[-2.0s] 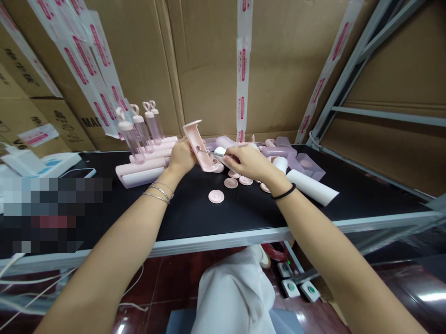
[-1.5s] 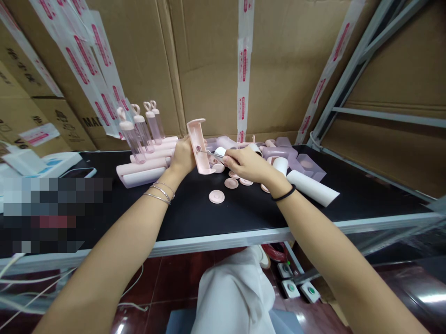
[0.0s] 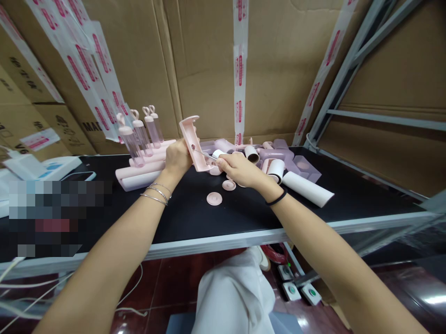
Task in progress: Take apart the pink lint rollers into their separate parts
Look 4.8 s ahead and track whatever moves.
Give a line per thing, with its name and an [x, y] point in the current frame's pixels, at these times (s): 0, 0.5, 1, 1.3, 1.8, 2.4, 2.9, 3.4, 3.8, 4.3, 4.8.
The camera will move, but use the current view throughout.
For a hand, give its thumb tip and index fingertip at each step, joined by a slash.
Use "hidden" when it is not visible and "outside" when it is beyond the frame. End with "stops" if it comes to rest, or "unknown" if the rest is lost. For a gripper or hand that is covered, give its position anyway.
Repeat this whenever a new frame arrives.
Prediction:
pink lint roller frame: [194, 145] [192, 142] [199, 143] [200, 147] [200, 154] [199, 148] [233, 155] [243, 161] [245, 160] hidden hidden
thin metal tool: [213, 158] [211, 157] [221, 152] [224, 153] [224, 156] [220, 157] [237, 148] [252, 140] [262, 135] [230, 144] [223, 152]
translucent purple cover: hidden hidden hidden hidden hidden hidden [202, 147] [202, 147] [202, 147] [194, 149] [190, 151]
left hand: [197, 141]/[194, 141] [194, 142]/[191, 143] [202, 147]/[201, 132] [205, 150]/[202, 144] [202, 156]/[203, 154] [202, 150]/[202, 146] [194, 155]/[193, 138] [199, 171]/[201, 158] [205, 160]/[209, 154] [205, 165]/[211, 147] unknown
right hand: [216, 159]/[221, 172] [216, 158]/[223, 171] [226, 156]/[227, 163] [231, 157]/[231, 162] [230, 159]/[231, 166] [223, 158]/[230, 169] [235, 155]/[233, 160] [258, 156]/[253, 155] [273, 147]/[269, 142] [238, 151]/[232, 149] [231, 157]/[224, 157]

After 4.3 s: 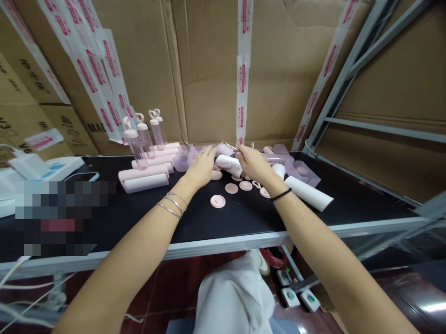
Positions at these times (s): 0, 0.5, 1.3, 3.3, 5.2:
thin metal tool: [233, 148] [225, 156] [233, 152] hidden [268, 134]
pink lint roller frame: [144, 171] [144, 171] [143, 172] [222, 159] [223, 139]
clear handle with heart loop: [135, 146] [135, 146] [135, 147] [254, 138] [210, 109]
white sticky roll: [146, 182] [146, 182] [142, 184] [212, 163] [228, 149]
translucent purple cover: [198, 152] [195, 154] [188, 158] stops
right hand: [240, 155]/[234, 153] [233, 161]/[226, 160] [238, 158]/[230, 158] unknown

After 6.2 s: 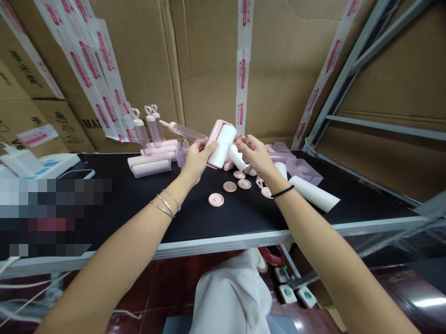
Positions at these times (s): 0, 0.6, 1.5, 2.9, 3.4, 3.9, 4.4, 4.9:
thin metal tool: hidden [260, 132] [267, 141] hidden hidden hidden [226, 154] [225, 154]
pink lint roller frame: [214, 139] [212, 140] [240, 149] [217, 181] [212, 175] [187, 200] stops
clear handle with heart loop: [185, 132] [183, 131] [204, 134] hidden hidden [151, 192] stops
white sticky roll: [223, 147] [220, 147] [243, 157] [222, 175] [221, 170] [223, 156] [211, 157] [210, 157]
left hand: [218, 141]/[212, 143] [215, 142]/[209, 143] [229, 145]/[210, 167] [221, 149]/[219, 154] [213, 146]/[215, 148] [229, 167]/[222, 138] [213, 165]/[211, 147] [211, 166]/[209, 148]
right hand: [235, 140]/[239, 147] [243, 130]/[247, 139] [244, 140]/[245, 141] [212, 169]/[214, 161] [214, 160]/[216, 153] [222, 149]/[220, 148] [229, 153]/[228, 161] [228, 155]/[229, 163]

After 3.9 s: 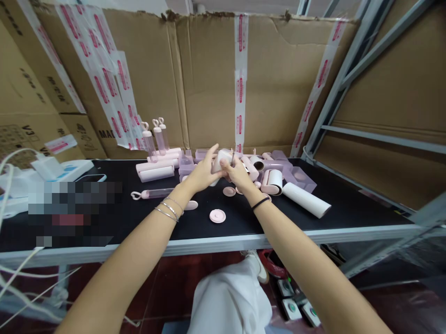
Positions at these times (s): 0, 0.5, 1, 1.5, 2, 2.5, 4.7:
white sticky roll: [221, 163] [210, 164] [209, 164] [211, 166] [215, 166] [214, 167] [210, 164]
left hand: [226, 173]/[220, 147] [212, 171]/[211, 155] [211, 172]/[209, 155] [211, 174]/[213, 158] [216, 174]/[216, 158] [216, 175]/[216, 160] [209, 155]/[198, 142]
right hand: [219, 157]/[219, 156] [227, 160]/[226, 168] [226, 162]/[227, 170] [225, 166]/[218, 167] [227, 172]/[220, 166] [224, 166]/[221, 166] [216, 176]/[214, 178]

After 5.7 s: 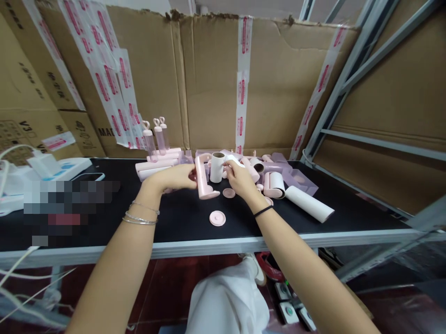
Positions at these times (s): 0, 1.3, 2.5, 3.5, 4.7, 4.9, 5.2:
thin metal tool: hidden [222, 160] [214, 176] [213, 175] hidden hidden [215, 170]
pink lint roller frame: [203, 178] [202, 165] [209, 172] [208, 170] stops
white sticky roll: [217, 168] [226, 179] [226, 179] [226, 179] [226, 179] hidden hidden
left hand: [200, 185]/[200, 181] [205, 163]/[203, 162] [213, 171]/[213, 165] [212, 170]/[208, 165] [207, 165]/[206, 162] [208, 167]/[203, 166] [209, 168]/[205, 165]
right hand: [229, 167]/[223, 166] [221, 165]/[222, 171] [218, 179]/[215, 184] [217, 178]/[212, 177] unknown

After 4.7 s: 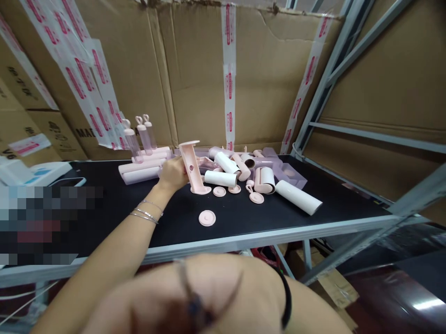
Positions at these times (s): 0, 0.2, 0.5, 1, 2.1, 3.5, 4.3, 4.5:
left hand: [195, 164]/[194, 161] [196, 166]/[192, 166] [198, 167]/[194, 165] [203, 171]/[198, 166] [201, 170]/[197, 165] [202, 174]/[195, 170] [201, 172]/[204, 166] [205, 178]/[205, 173]

